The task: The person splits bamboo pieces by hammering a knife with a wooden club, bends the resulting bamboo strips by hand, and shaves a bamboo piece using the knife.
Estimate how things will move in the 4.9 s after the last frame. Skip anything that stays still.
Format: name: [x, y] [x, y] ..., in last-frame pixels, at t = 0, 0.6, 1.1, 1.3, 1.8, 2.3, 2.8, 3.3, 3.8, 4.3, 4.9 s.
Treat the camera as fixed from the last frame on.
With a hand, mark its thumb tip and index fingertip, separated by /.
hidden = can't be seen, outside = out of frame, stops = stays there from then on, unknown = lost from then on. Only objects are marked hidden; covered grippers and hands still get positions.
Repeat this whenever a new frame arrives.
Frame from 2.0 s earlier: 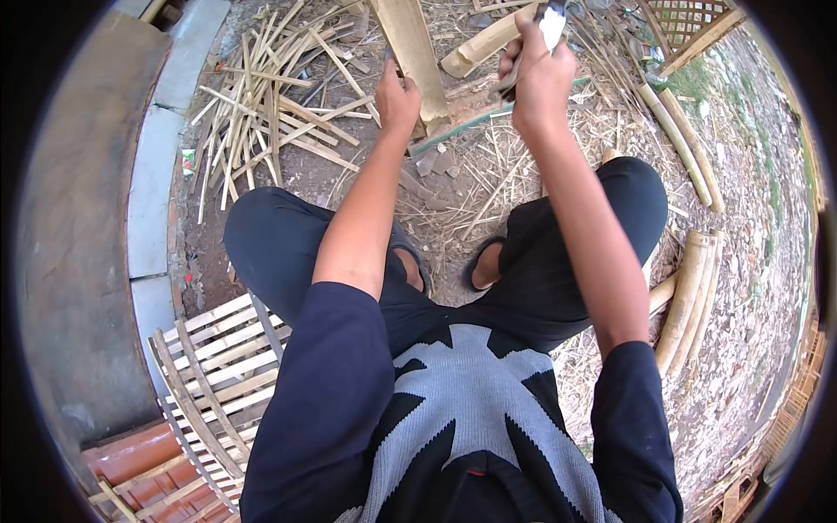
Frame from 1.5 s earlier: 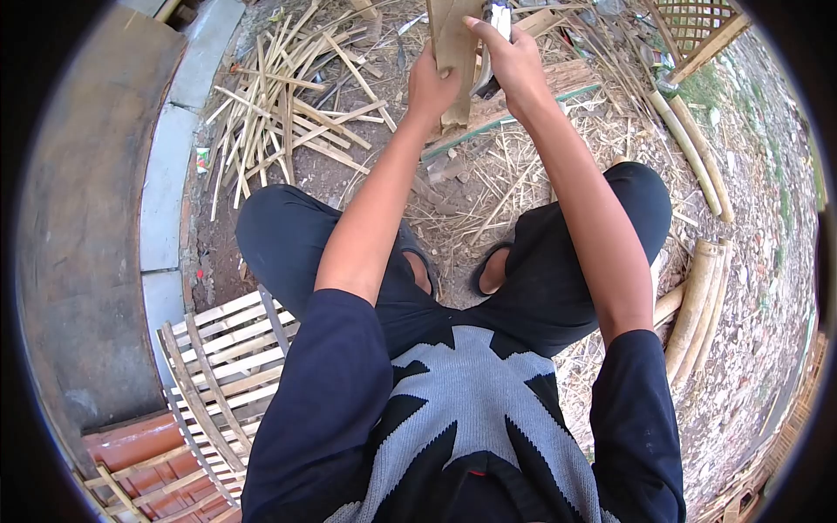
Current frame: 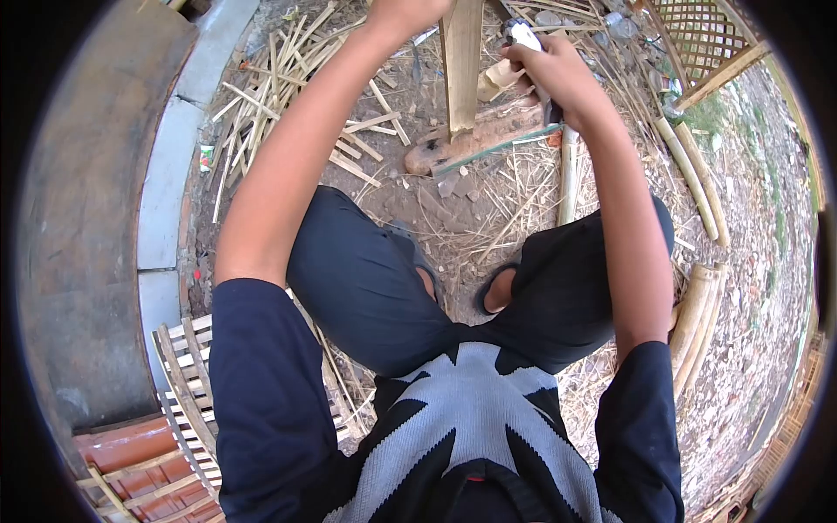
knife with white handle: [514, 26] [514, 10] [502, 2] outside outside outside outside outside outside outside outside
right hand: [505, 50]/[510, 59] [494, 3]/[506, 21] [480, 11]/[497, 34] [482, 10]/[498, 23] [484, 14]/[500, 26] [481, 15]/[495, 25] [482, 12]/[498, 24] outside/[506, 10] [482, 10]/[491, 32] [470, 10]/[490, 24] outside

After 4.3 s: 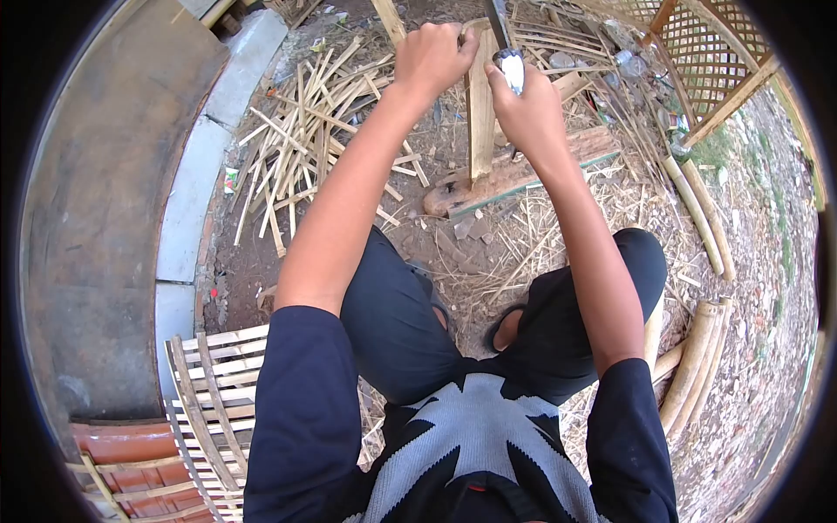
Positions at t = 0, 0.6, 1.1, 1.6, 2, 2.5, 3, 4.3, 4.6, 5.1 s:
knife with white handle: [505, 50] [523, 27] [503, 56] [508, 54] [498, 54] [513, 39] [505, 58] [501, 50] stops
right hand: [490, 71]/[508, 82] [496, 40]/[513, 54] [490, 80]/[510, 86] [491, 75]/[510, 86] [486, 76]/[504, 85] [488, 64]/[506, 71] [492, 79]/[507, 88] [485, 69]/[501, 79] stops

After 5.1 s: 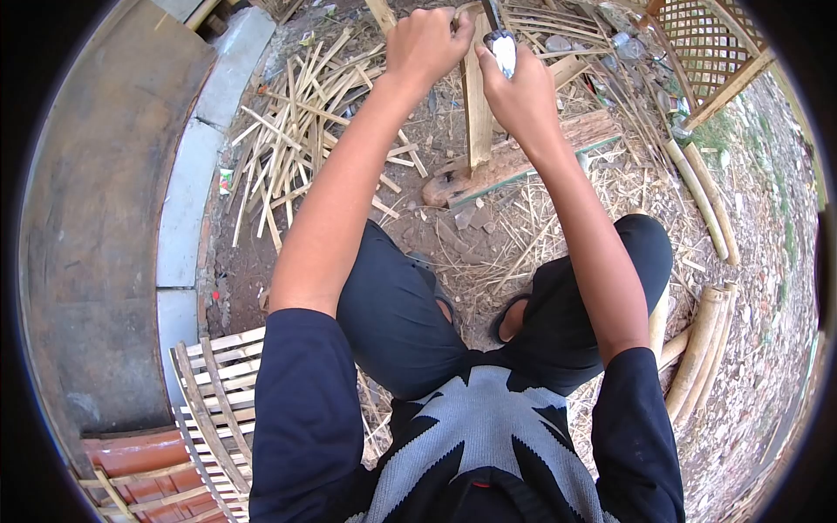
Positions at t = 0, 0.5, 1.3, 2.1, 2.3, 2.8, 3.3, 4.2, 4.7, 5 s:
knife with white handle: [498, 33] [489, 32] [494, 29] [487, 30] [488, 40] [458, 33] [458, 28] [461, 21] [482, 27] [487, 26]
wide split bamboo piece: [476, 89] [476, 112] [485, 134] [484, 138] [485, 133] [457, 92] [457, 88] [507, 101] [526, 104] [530, 105]
pale round wooden club: [594, 189] [594, 189] [594, 189] [594, 189] [594, 189] [594, 189] [594, 189] [638, 205] [647, 209] [652, 206]
left hand: [471, 16]/[448, 27] [464, 9]/[438, 18] [494, 32]/[509, 58] [493, 27]/[509, 66] [491, 28]/[512, 71] [464, 29]/[480, 66] [464, 26]/[481, 65] [461, 25]/[472, 67] [475, 26]/[487, 66] [481, 27]/[491, 66]
right hand: [482, 52]/[499, 62] [474, 57]/[500, 60] [481, 62]/[502, 66] [482, 107]/[504, 98] [545, 106]/[576, 110] [591, 208]/[602, 216] [593, 216]/[603, 223] [585, 219]/[593, 227] [581, 224]/[589, 234] [586, 216]/[590, 228]

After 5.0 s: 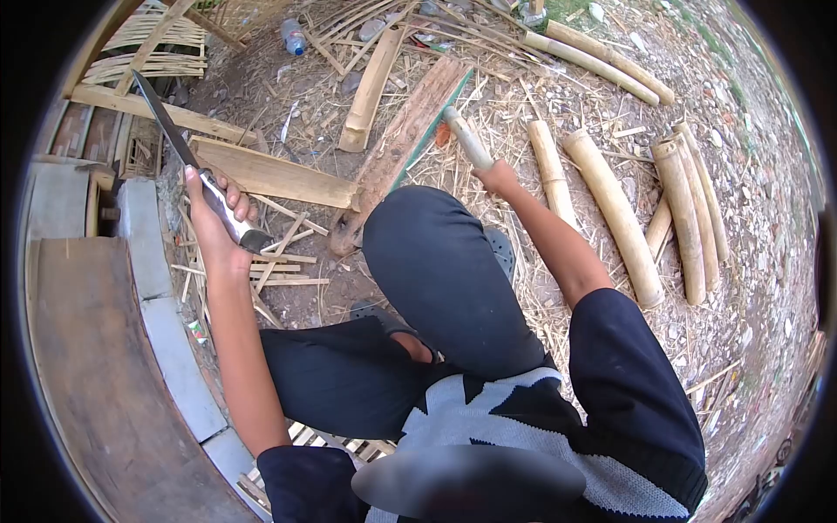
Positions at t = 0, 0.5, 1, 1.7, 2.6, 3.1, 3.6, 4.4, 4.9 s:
knife with white handle: [192, 163] [182, 165] [178, 183] [179, 189] [201, 172] [197, 188] [203, 192] [219, 179] [222, 183]
wide split bamboo piece: [277, 175] [253, 180] [224, 218] [212, 229] [209, 200] [202, 209] [201, 203] [217, 189] [216, 190]
pale round wooden club: [472, 146] [417, 85] [158, 83] hidden hidden hidden [166, 114] [178, 28] [203, 115]
left hand: [189, 170]/[221, 184] [185, 171]/[221, 183] [179, 183]/[215, 192] [181, 190]/[217, 202] [199, 179]/[247, 188] [194, 192]/[235, 205] [197, 194]/[238, 209] [218, 186]/[253, 207] [217, 184]/[251, 205]
right hand: [474, 173]/[489, 179] [451, 131]/[461, 123] [231, 74]/[238, 26] unknown

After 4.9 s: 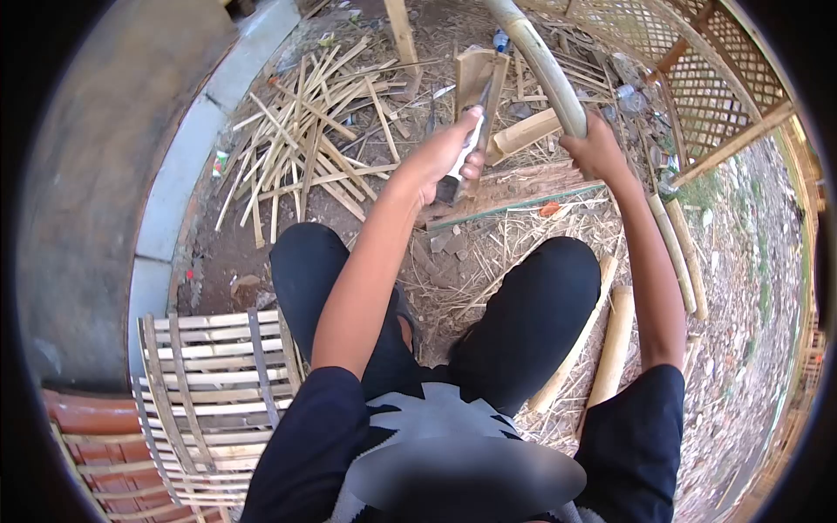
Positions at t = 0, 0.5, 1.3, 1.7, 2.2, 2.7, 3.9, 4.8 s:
knife with white handle: [481, 107] [483, 112] [486, 131] [473, 135] [472, 142] [472, 148] [470, 168] [465, 179]
pale round wooden club: [543, 65] [734, 46] [649, 78] [690, 0] [546, 65] [535, 98] [711, 37] [513, 152]
left hand: [479, 103]/[480, 145] [477, 122]/[476, 161] [477, 141]/[474, 176] [468, 147]/[468, 179] [465, 152]/[460, 183] [471, 157]/[468, 188] [472, 170]/[464, 199] [469, 179]/[462, 202]
right hand: [570, 128]/[581, 115] [716, 18]/[712, 22] [602, 104]/[618, 100] [672, 39]/[681, 42] [575, 136]/[586, 128] [562, 139]/[578, 129] [658, 33]/[663, 41] [532, 184]/[542, 174]

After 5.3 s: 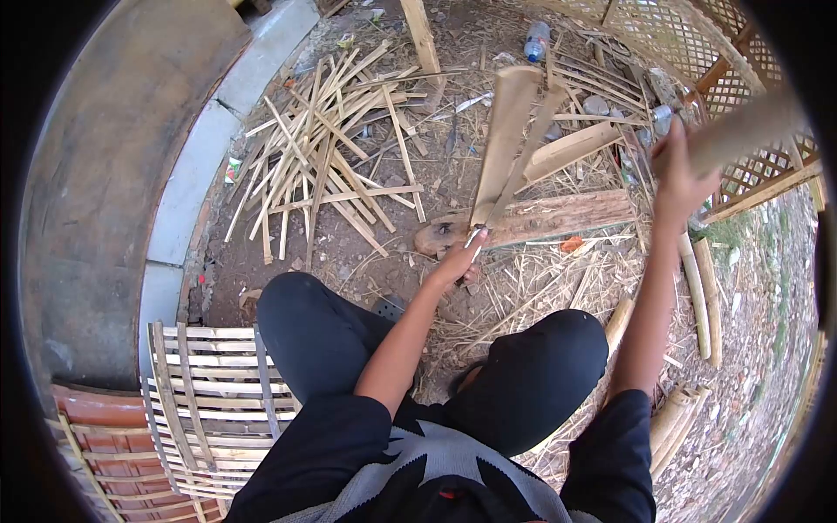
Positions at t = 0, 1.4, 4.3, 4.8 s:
wide split bamboo piece: [502, 141] [486, 137] [490, 158] [490, 158]
pale round wooden club: [735, 133] [633, 175] [578, 287] [578, 287]
left hand: [485, 231]/[478, 258] [474, 229]/[468, 257] [510, 227]/[498, 231] [526, 218]/[520, 226]
right hand: [649, 136]/[655, 135] [572, 213]/[587, 204] unknown

